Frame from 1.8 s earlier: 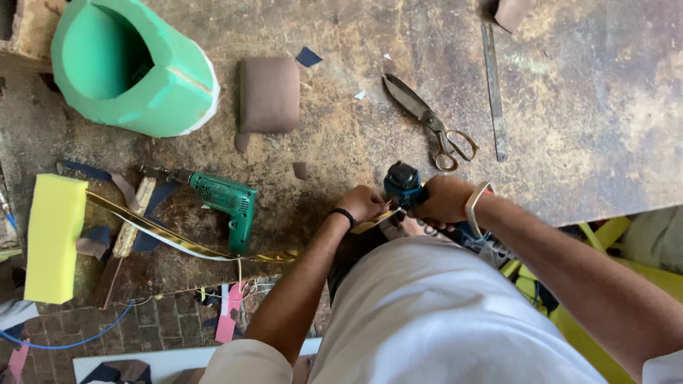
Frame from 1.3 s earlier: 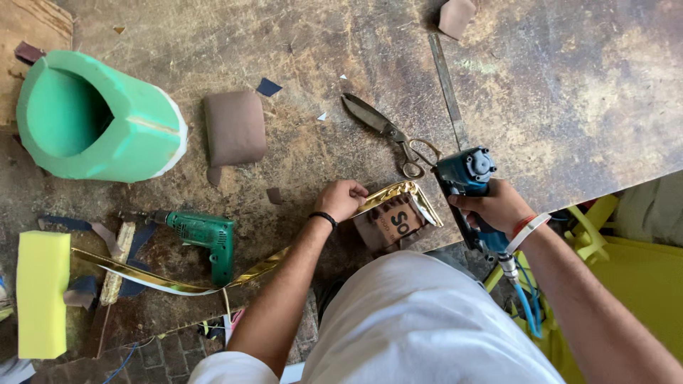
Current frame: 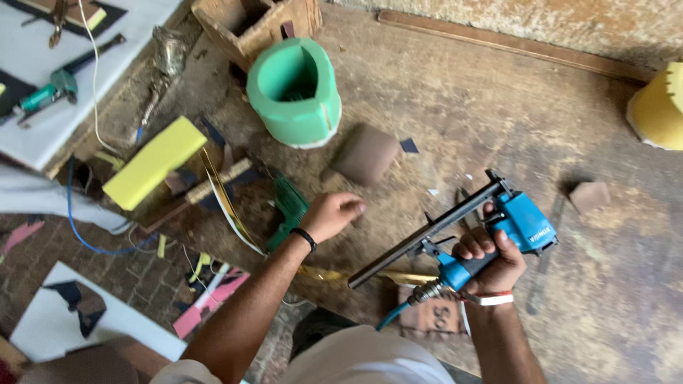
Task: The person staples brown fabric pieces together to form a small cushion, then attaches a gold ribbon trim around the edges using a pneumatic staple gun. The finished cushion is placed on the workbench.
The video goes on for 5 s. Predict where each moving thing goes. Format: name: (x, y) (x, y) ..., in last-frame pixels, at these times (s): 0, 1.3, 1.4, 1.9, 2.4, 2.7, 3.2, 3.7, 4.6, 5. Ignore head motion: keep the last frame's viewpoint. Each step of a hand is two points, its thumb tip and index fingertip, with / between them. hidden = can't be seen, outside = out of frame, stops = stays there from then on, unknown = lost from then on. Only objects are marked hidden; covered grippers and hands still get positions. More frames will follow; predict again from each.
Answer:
blue pneumatic staple gun: (486, 237) (431, 293) (437, 303) (464, 372) outside outside outside outside (465, 382) (475, 362)
brown cushion with printed cardboard back: (432, 313) (432, 313) (432, 313) (432, 313) (432, 313) (432, 313) (423, 313) (424, 338) (430, 345) (431, 353)
gold ribbon trim: (315, 273) (315, 273) (315, 273) (315, 273) (315, 273) (315, 273) (346, 304) (439, 311) (456, 320) (447, 322)
left hand: (363, 207)/(362, 203) (302, 108)/(302, 107) (297, 104)/(299, 100) (457, 307)/(464, 296) outside/(521, 381) (523, 383)/outside (497, 329)/(477, 343) (417, 324)/(423, 305) (443, 307)/(440, 313) (435, 314)/(427, 320)
right hand: (503, 233)/(488, 208) (447, 298)/(446, 271) (451, 309)/(450, 281) outside/(479, 352) outside outside outside (452, 379)/outside (445, 374)/outside (457, 359)/(460, 364)

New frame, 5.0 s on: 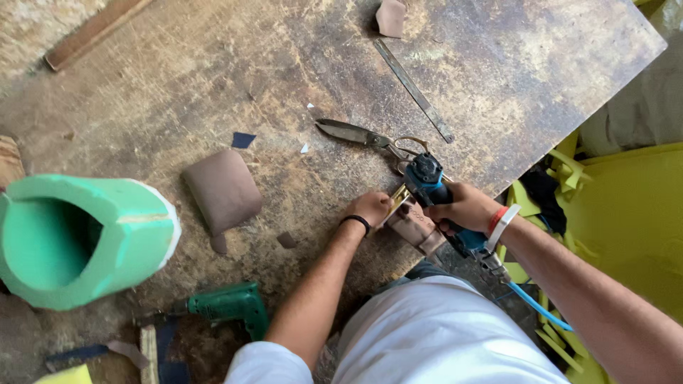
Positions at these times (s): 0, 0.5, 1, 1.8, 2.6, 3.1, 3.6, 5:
blue pneumatic staple gun: (438, 199) (464, 227) (465, 226) (464, 220) (491, 197) (484, 191) (501, 143) (496, 107)
large metal scissors: (376, 140) (376, 140) (376, 140) (376, 140) (376, 140) (376, 140) (376, 140) (347, 125)
brown cushion with printed cardboard back: (414, 224) (428, 214) (429, 217) (425, 218) (457, 218) (463, 218) (453, 211) (422, 189)
gold ribbon trim: (398, 197) (417, 191) (414, 193) (418, 191) (417, 205) (423, 199) (406, 197) (308, 235)
left hand: (387, 201)/(388, 211) (405, 196)/(399, 195) (406, 201)/(404, 209) (408, 190)/(405, 187) (419, 202)/(415, 200) (426, 197)/(424, 196) (416, 208)/(401, 208) (370, 175)/(365, 175)
right hand: (428, 213)/(433, 213) (452, 242)/(457, 240) (455, 242)/(463, 248) (456, 235)/(466, 241) (483, 216)/(493, 220) (475, 210)/(487, 215) (487, 162)/(486, 158) (371, 158)/(363, 137)

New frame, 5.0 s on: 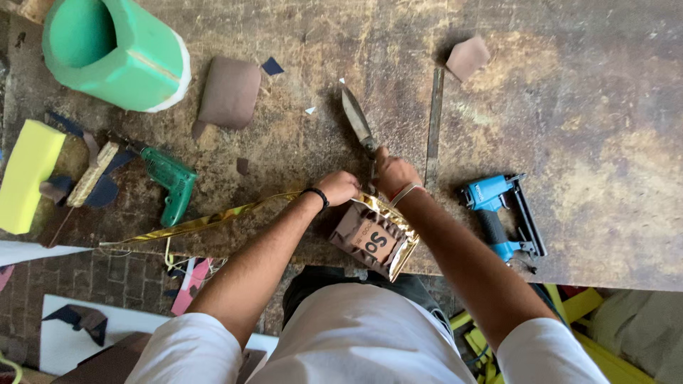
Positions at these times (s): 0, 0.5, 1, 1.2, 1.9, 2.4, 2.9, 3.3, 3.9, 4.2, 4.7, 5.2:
large metal scissors: (366, 139) (403, 192) (356, 268) (354, 242) (347, 237) (346, 240) (348, 282) (356, 276) (349, 270) (343, 257) (371, 230) (432, 133)
gold ribbon trim: (283, 197) (276, 202) (364, 208) (361, 207) (362, 204) (359, 208) (357, 202) (364, 201) (361, 201) (367, 200) (332, 192) (314, 184)
left hand: (361, 194)/(359, 191) (363, 198)/(362, 199) (361, 205)/(360, 207) (359, 205)/(355, 206) (358, 206)/(356, 205) (356, 208)/(355, 206) (350, 202)/(358, 193) (356, 201)/(356, 197) (353, 190)/(354, 190) (345, 187)/(346, 189) (317, 172)/(320, 150) (306, 166)/(299, 169)
right hand: (372, 182)/(382, 160) (396, 222)/(405, 221) (354, 295)/(342, 304) (346, 259)/(338, 273) (336, 249)/(329, 264) (337, 246)/(323, 261) (350, 304)/(343, 325) (359, 298)/(352, 319) (363, 287)/(349, 308) (359, 272)/(341, 289) (359, 252)/(357, 264) (423, 173)/(433, 160)

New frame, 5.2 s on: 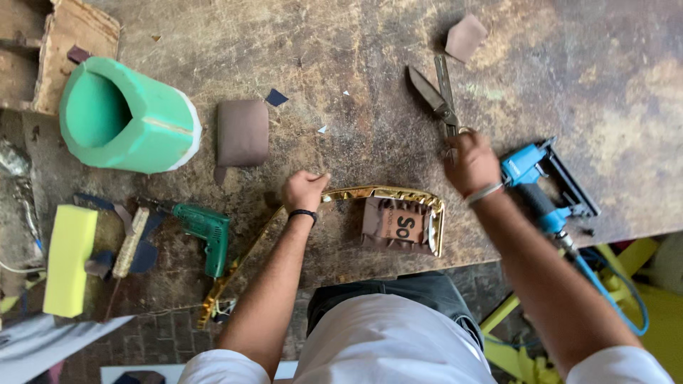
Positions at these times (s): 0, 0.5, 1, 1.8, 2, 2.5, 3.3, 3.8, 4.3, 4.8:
blue pneumatic staple gun: (542, 187) (542, 187) (542, 187) (542, 187) (542, 187) (542, 187) (517, 211) (455, 242) (449, 232) (445, 227)
brown cushion with printed cardboard back: (400, 223) (393, 238) (397, 252) (398, 254) (399, 255) (397, 254) (403, 258) stops
gold ribbon trim: (336, 194) (392, 200) (415, 228) (417, 229) (415, 229) (412, 229) (418, 227) (414, 224) (414, 222) (409, 225)
left hand: (326, 179)/(319, 183) (386, 198)/(386, 193) (412, 219)/(407, 213) (411, 224)/(407, 217) (411, 225)/(407, 218) (410, 226)/(405, 218) (415, 227)/(409, 220) (414, 225)/(413, 218) (416, 230)/(412, 220) (409, 223)/(404, 222)
right hand: (444, 157)/(451, 140) (409, 207)/(411, 202) (415, 226)/(419, 221) (417, 225)/(422, 229) (420, 226)/(422, 229) (417, 227)/(422, 228) (493, 225)/(511, 220) (436, 238)/(441, 253) (432, 230)/(443, 252) (427, 230)/(437, 245)

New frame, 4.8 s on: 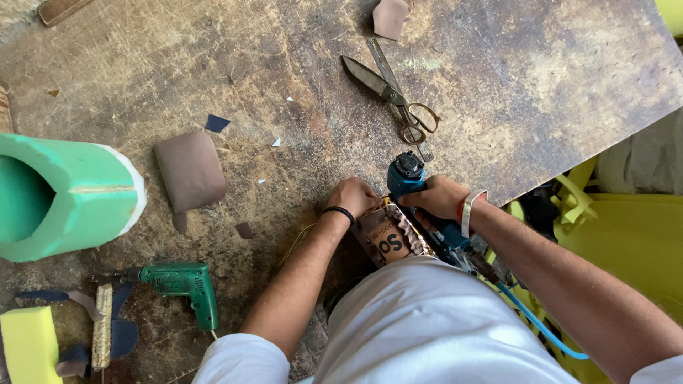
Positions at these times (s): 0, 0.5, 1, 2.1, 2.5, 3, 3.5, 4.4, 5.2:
blue pneumatic staple gun: (418, 195) (402, 195) (385, 199) (432, 202) (426, 204) (427, 202) (424, 208) (475, 107) (468, 113)
large metal scissors: (392, 97) (392, 97) (392, 97) (392, 97) (392, 97) (392, 97) (392, 97) (392, 97) (385, 113)
brown cushion with printed cardboard back: (388, 235) (389, 236) (385, 235) (389, 228) (394, 227) (402, 227) (402, 231) (372, 186) (357, 184)
gold ribbon trim: (382, 203) (364, 214) (353, 220) (368, 203) (378, 199) (375, 204) (376, 207) (342, 168) (323, 172)
left hand: (381, 201)/(377, 202) (367, 205)/(366, 208) (366, 207)/(365, 207) (356, 210)/(354, 215) (367, 201)/(360, 213) (367, 203)/(373, 210) (377, 200)/(377, 206) (328, 182)/(330, 182) (311, 192)/(314, 200)
right hand: (401, 202)/(415, 214) (393, 205)/(411, 217) (381, 210)/(398, 220) (431, 219)/(441, 219) (418, 218)/(431, 220) (419, 216)/(432, 225) (416, 224)/(428, 233) (458, 130)/(472, 91) (381, 128)/(386, 131)

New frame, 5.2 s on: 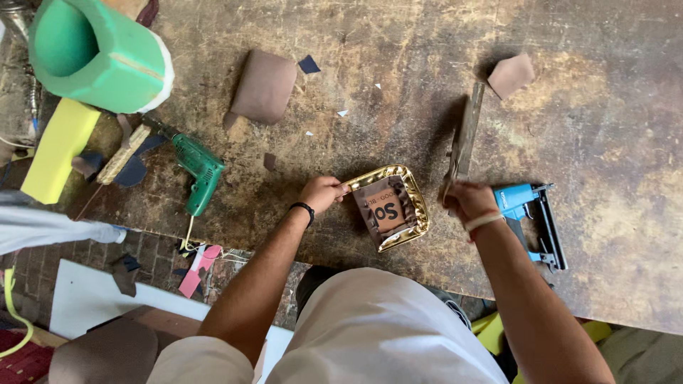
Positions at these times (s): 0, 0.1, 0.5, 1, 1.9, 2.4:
large metal scissors: (452, 171) (448, 178) (390, 245) (361, 212) (396, 180) (460, 161)
brown cushion with printed cardboard back: (386, 209) (387, 208) (386, 207) (387, 204) (378, 200) (379, 177)
gold ribbon trim: (367, 178) (366, 178) (363, 178) (372, 176) (365, 167) (380, 162)
left hand: (345, 187)/(343, 194) (345, 185)/(345, 192) (347, 180)/(347, 187) (348, 184)/(346, 191) (334, 186)/(326, 188) (362, 173)/(354, 170)
right hand: (441, 178)/(443, 184) (439, 191)/(439, 207) (408, 272)/(409, 287) (364, 234)/(375, 246) (399, 207)/(401, 213) (450, 199)/(466, 188)

